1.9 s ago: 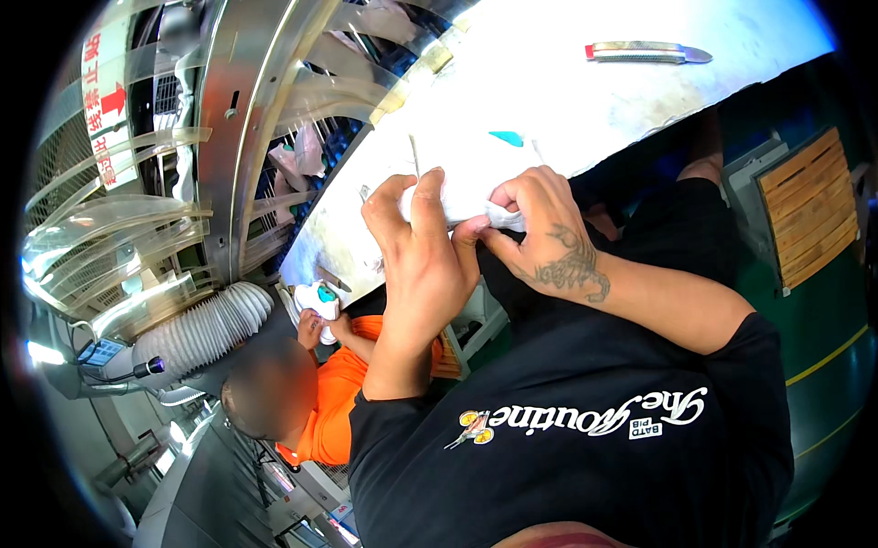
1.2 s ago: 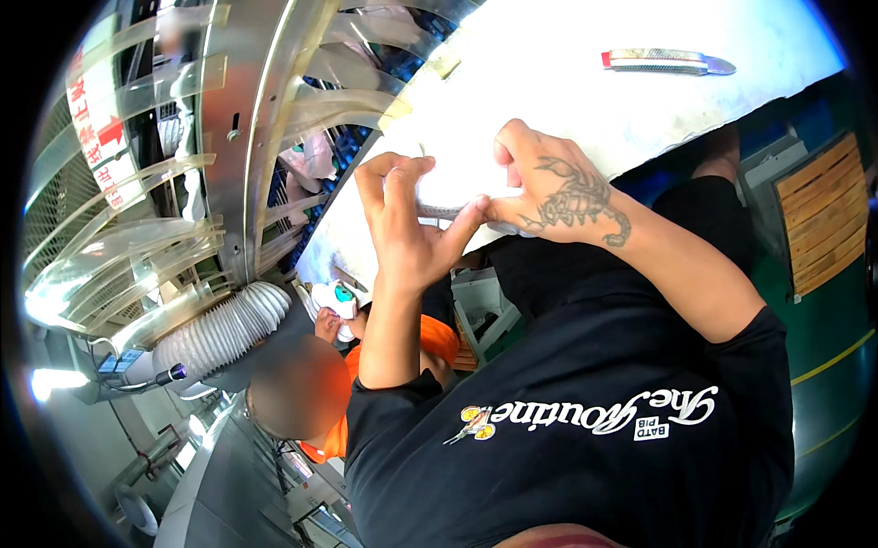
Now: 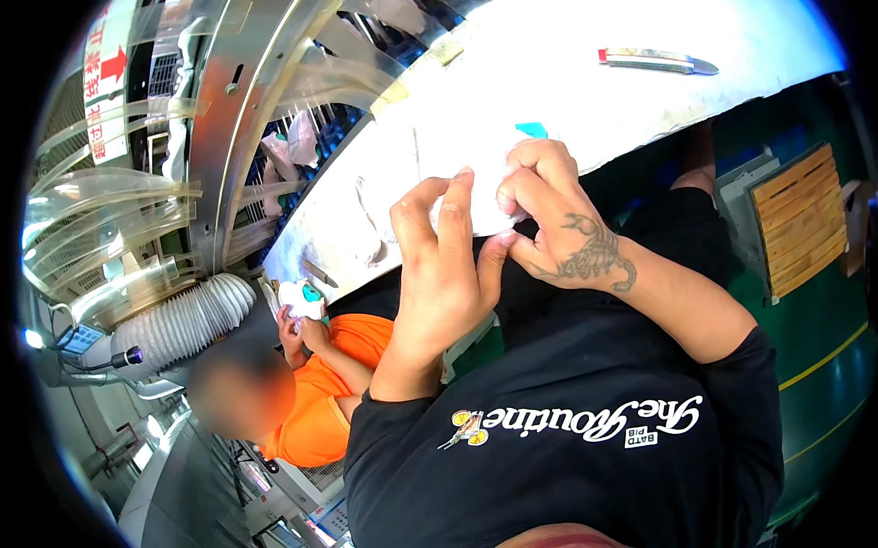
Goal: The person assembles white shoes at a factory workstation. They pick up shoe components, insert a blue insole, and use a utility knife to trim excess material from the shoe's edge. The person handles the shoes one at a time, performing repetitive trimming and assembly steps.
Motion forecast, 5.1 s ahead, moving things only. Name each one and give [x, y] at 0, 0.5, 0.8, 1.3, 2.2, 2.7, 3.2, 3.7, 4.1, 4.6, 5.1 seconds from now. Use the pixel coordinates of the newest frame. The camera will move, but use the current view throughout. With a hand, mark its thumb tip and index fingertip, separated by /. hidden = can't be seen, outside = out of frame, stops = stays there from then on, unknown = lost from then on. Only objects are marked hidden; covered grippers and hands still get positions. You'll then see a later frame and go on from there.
white shoe on a teal last: [486, 178] [479, 167] [463, 165] [463, 189] [500, 157] [495, 140] [488, 136] [519, 163] [493, 198] [508, 183] [487, 188]
left hand: [496, 235]/[470, 175] [478, 199]/[457, 168] [463, 190]/[445, 166] [468, 231]/[444, 194] [502, 194]/[458, 139] [494, 178]/[456, 118] [480, 165]/[441, 116] [467, 155]/[455, 137] [485, 229]/[463, 167] [498, 258]/[496, 203] [499, 249]/[483, 210]
right hand: [507, 232]/[508, 209] [493, 189]/[486, 122] [478, 196]/[474, 135] [479, 224]/[472, 158] [523, 211]/[538, 173] [513, 192]/[537, 157] [505, 189]/[532, 151] [567, 152]/[560, 101] [484, 136]/[491, 137] [469, 89]/[477, 103] [434, 139]/[453, 133]

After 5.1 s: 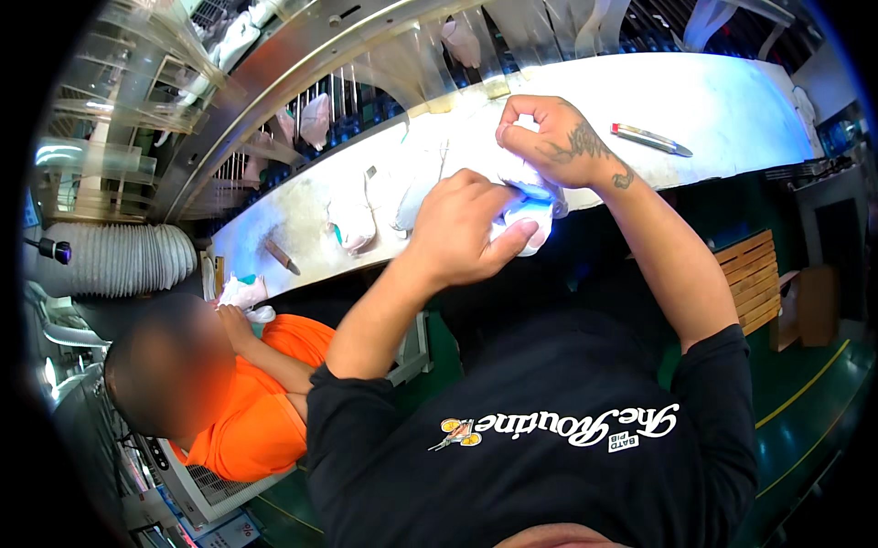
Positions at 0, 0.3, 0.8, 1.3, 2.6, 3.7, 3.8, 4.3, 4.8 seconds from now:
white shoe on a teal last: [528, 185] [529, 173] [531, 190] [551, 181] [535, 243] [535, 242] [535, 216] [534, 227] [489, 229]
left hand: [528, 235]/[516, 204] [521, 233]/[518, 200] [530, 250]/[516, 223] [558, 249]/[538, 201] [550, 294]/[519, 257] [548, 286]/[540, 188] [546, 262]/[538, 171] [538, 264]/[535, 191] [489, 273]/[486, 200]
right hand: [502, 135]/[509, 140] [507, 125]/[508, 112] [561, 257]/[557, 219] [562, 233]/[574, 206] [545, 282]/[554, 245] [554, 275]/[547, 191] [558, 250]/[548, 170] [534, 258]/[508, 166] [522, 249]/[517, 221]

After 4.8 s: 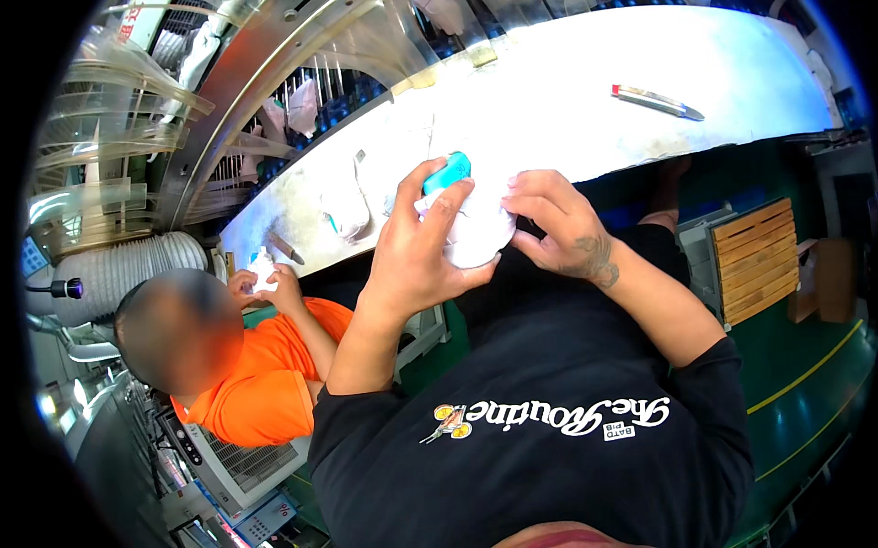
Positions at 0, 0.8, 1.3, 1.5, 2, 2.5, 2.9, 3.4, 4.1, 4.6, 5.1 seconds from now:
white shoe on a teal last: [477, 212] [476, 214] [480, 210] [482, 211] [502, 218] [465, 193] [460, 193] [464, 180] [465, 188] [475, 184] [499, 171]
left hand: [482, 258]/[469, 184] [481, 253]/[466, 188] [505, 250]/[471, 178] [512, 256]/[475, 181] [510, 258]/[515, 197] [463, 235]/[454, 169] [457, 229]/[444, 168] [451, 229]/[455, 189] [458, 231]/[439, 201] [469, 229]/[453, 191] [492, 221]/[492, 167]
right hand: [517, 230]/[507, 202] [508, 229]/[516, 206] [511, 242]/[505, 212] [508, 249]/[513, 224] [523, 252]/[533, 235] [500, 209]/[500, 184] [488, 211]/[486, 185] [483, 215]/[485, 146] [480, 224]/[481, 149] [477, 216]/[485, 148] [506, 192]/[503, 128]

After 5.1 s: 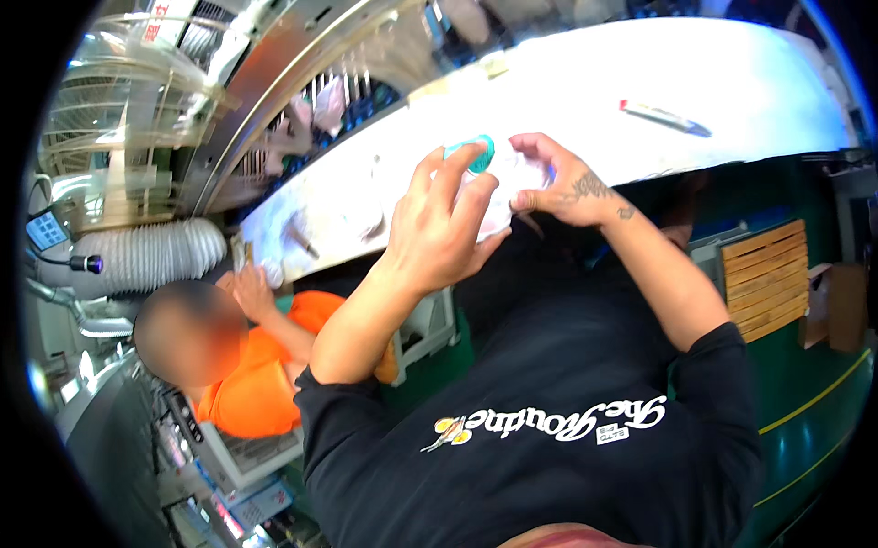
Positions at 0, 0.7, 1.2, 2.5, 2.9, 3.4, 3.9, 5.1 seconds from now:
white shoe on a teal last: [502, 181] [572, 149] [566, 150] [580, 164] [567, 166] [563, 163] [568, 160] [581, 159]
utility knife with a red end: [664, 118] [653, 109] [615, 146] [652, 127] [638, 139] [613, 147] [635, 158] [626, 121]
left hand: [493, 229]/[491, 177] [551, 184]/[560, 117] [555, 188]/[561, 113] [561, 190]/[573, 139] [539, 201]/[542, 126] [556, 194]/[558, 120] [562, 188]/[559, 132] [585, 204]/[567, 130]
right hand: [508, 201]/[511, 139] [626, 110]/[640, 95] [635, 94]/[619, 131] [668, 71]/[653, 114] [646, 87]/[634, 127] [616, 96]/[610, 127] [658, 111]/[644, 137] [647, 70]/[626, 109]

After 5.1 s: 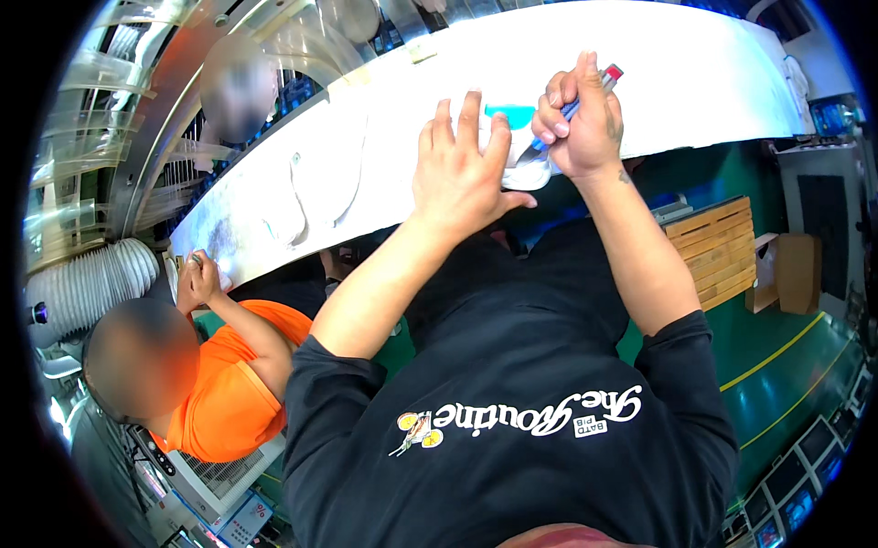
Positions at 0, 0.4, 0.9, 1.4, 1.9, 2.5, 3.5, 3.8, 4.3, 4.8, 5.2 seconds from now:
white shoe on a teal last: [516, 148] [517, 151] [517, 170] [455, 185] [412, 182] [507, 176] [460, 212] [486, 227] [532, 252] [516, 238] [511, 225]
utility knife with a red end: [569, 111] [589, 112] [592, 159] [576, 144] [480, 93] [497, 128] [523, 152] [534, 139] [616, 215] [596, 171] [583, 137]
left hand: [521, 195]/[501, 119] [532, 178]/[499, 117] [527, 186]/[505, 140] [493, 231]/[429, 159] [448, 248]/[388, 149] [521, 206]/[491, 161] [501, 279]/[436, 153] [523, 297]/[482, 166] [566, 286]/[541, 203] [548, 290]/[527, 194] [551, 278]/[517, 171]
right hand: [596, 56]/[569, 97] [593, 59]/[587, 105] [598, 108]/[600, 146] [544, 126]/[563, 156] [490, 101]/[489, 85] [494, 209]/[525, 110] [634, 83]/[518, 102] [615, 64]/[548, 86] [693, 162]/[647, 180] [672, 113]/[617, 124] [648, 81]/[595, 98]

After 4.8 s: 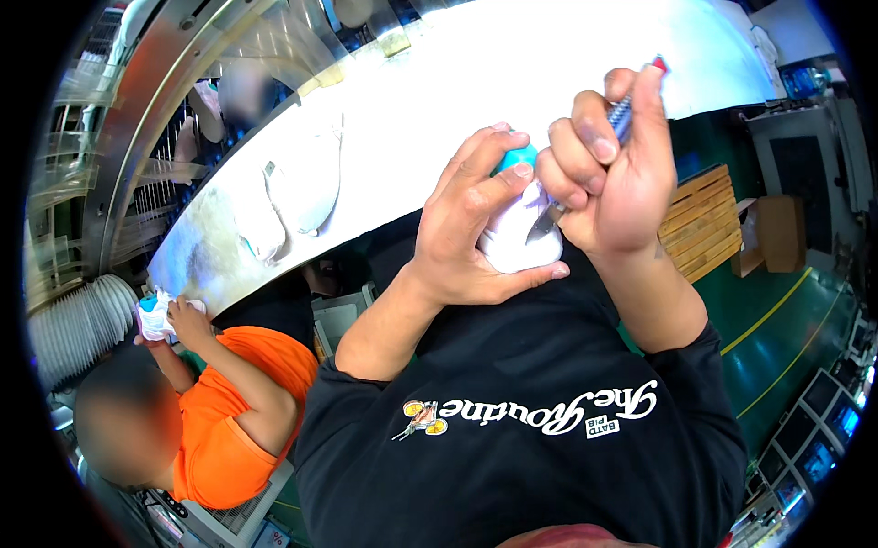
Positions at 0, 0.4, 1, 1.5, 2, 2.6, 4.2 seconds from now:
white shoe on a teal last: [521, 219] [516, 206] [402, 185] [384, 195] [379, 201] [400, 152] hidden
utility knife with a red end: [609, 137] [598, 108] [543, 70] [571, 79] stops
left hand: [556, 272]/[533, 170] [560, 258]/[519, 147] [384, 249]/[330, 153] [406, 239]/[324, 166] [391, 223]/[334, 183] [408, 170]/[357, 145] [460, 147]/[441, 135]
right hand: [671, 79]/[622, 92] [647, 49]/[597, 67] [528, 69]/[543, 49] [416, 230]/[412, 135] [403, 233]/[405, 148] [552, 85]/[557, 59] unknown

